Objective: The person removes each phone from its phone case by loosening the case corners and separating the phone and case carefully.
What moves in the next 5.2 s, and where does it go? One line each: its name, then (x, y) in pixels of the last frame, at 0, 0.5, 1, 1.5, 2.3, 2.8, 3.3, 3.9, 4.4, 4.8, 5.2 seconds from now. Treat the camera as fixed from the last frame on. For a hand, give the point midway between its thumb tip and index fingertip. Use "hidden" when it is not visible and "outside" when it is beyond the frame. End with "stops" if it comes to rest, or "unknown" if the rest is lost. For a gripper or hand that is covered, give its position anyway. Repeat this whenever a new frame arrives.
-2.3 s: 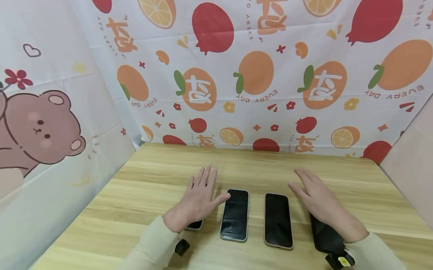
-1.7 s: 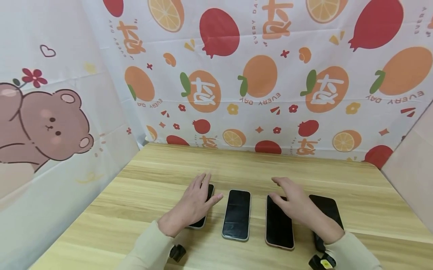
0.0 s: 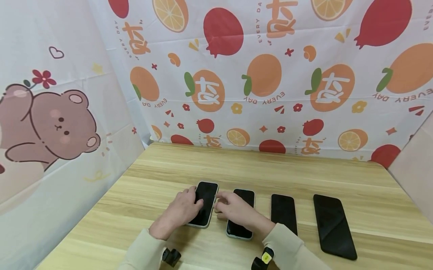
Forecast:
black smartphone: (204, 205) (203, 204) (204, 202) (206, 198) (230, 193) (246, 196) (251, 196) (254, 195) (249, 191) (246, 187) (248, 182)
light blue phone case: (203, 207) (203, 207) (204, 204) (207, 200) (231, 195) (247, 197) (252, 197) (255, 196) (250, 192) (247, 188) (249, 184)
left hand: (185, 195) (185, 192) (191, 195) (190, 191) (211, 183) (230, 186) (235, 186) (236, 185) (232, 182) (228, 178) (225, 174)
right hand: (202, 201) (202, 201) (202, 200) (205, 196) (230, 185) (247, 178) (255, 181) (256, 176) (247, 180) (239, 199) (242, 195)

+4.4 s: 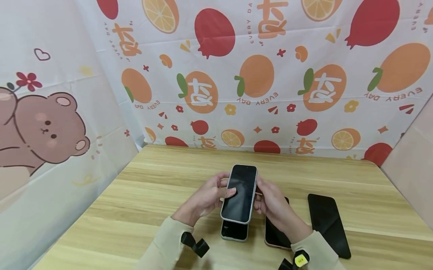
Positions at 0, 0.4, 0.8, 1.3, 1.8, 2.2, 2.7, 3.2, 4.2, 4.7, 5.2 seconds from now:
black smartphone: (239, 194) (237, 189) (238, 184) (237, 182) (236, 182) (237, 182) (238, 183) (240, 185) (234, 183) (242, 175) (246, 173)
light blue phone case: (239, 195) (236, 191) (238, 187) (237, 185) (234, 186) (237, 186) (239, 187) (239, 189) (228, 189) (218, 187) (204, 195)
left hand: (226, 183) (222, 180) (219, 176) (218, 175) (219, 176) (219, 176) (220, 178) (221, 179) (212, 177) (199, 179) (185, 185)
right hand: (241, 182) (233, 201) (236, 197) (236, 197) (234, 198) (237, 198) (238, 191) (239, 193) (234, 189) (240, 184) (243, 180)

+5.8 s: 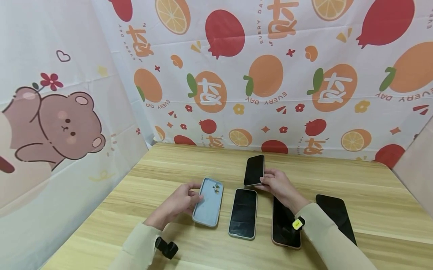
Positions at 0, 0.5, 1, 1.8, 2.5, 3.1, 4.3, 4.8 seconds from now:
black smartphone: (243, 214) (243, 214) (243, 214) (243, 214) (243, 214) (243, 214) (251, 213) (253, 208)
light blue phone case: (243, 216) (243, 216) (243, 216) (243, 216) (243, 216) (243, 216) (250, 215) (253, 210)
left hand: (191, 192) (190, 199) (189, 199) (188, 196) (210, 190) (224, 201) (233, 198) (235, 195)
right hand: (251, 175) (251, 177) (250, 175) (250, 173) (250, 181) (247, 199) (244, 200) (247, 196)

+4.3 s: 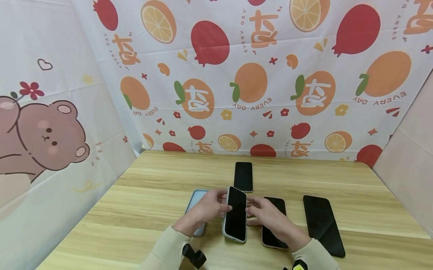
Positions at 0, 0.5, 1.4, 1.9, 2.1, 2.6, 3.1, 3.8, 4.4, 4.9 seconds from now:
black smartphone: (235, 214) (237, 211) (245, 216) (245, 214) (245, 213) (245, 213) (247, 211) (245, 203) stops
light blue phone case: (235, 216) (237, 213) (245, 217) (245, 216) (245, 215) (245, 215) (247, 213) (245, 205) stops
left hand: (223, 202) (224, 199) (233, 202) (233, 199) (234, 198) (233, 200) (233, 199) (228, 194) stops
right hand: (234, 204) (237, 200) (248, 193) (252, 191) (252, 188) (252, 190) (248, 189) (242, 212) (245, 216) (245, 214)

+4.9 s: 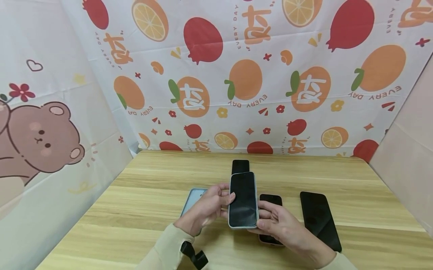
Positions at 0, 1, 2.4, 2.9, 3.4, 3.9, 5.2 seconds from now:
black smartphone: (243, 200) (245, 199) (249, 203) (255, 201) (255, 199) (260, 195) (264, 177)
light blue phone case: (243, 202) (244, 202) (235, 206) (236, 203) (237, 200) (237, 197) (230, 209)
left hand: (227, 191) (230, 194) (230, 195) (230, 194) (229, 191) (221, 189) (215, 198)
right hand: (241, 212) (245, 209) (246, 208) (252, 208) (254, 204) (259, 199) (264, 179)

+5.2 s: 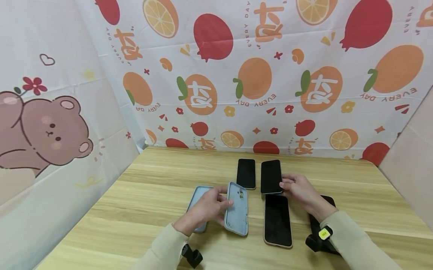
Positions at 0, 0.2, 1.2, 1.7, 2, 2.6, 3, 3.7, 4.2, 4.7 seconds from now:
left hand: (221, 197) (220, 199) (216, 209) (216, 201) (225, 196) (247, 201) (254, 204) (258, 201) (261, 206) (263, 203)
right hand: (270, 180) (269, 179) (267, 180) (271, 180) (271, 187) (275, 203) (273, 211) (272, 214) (270, 211) (276, 198)

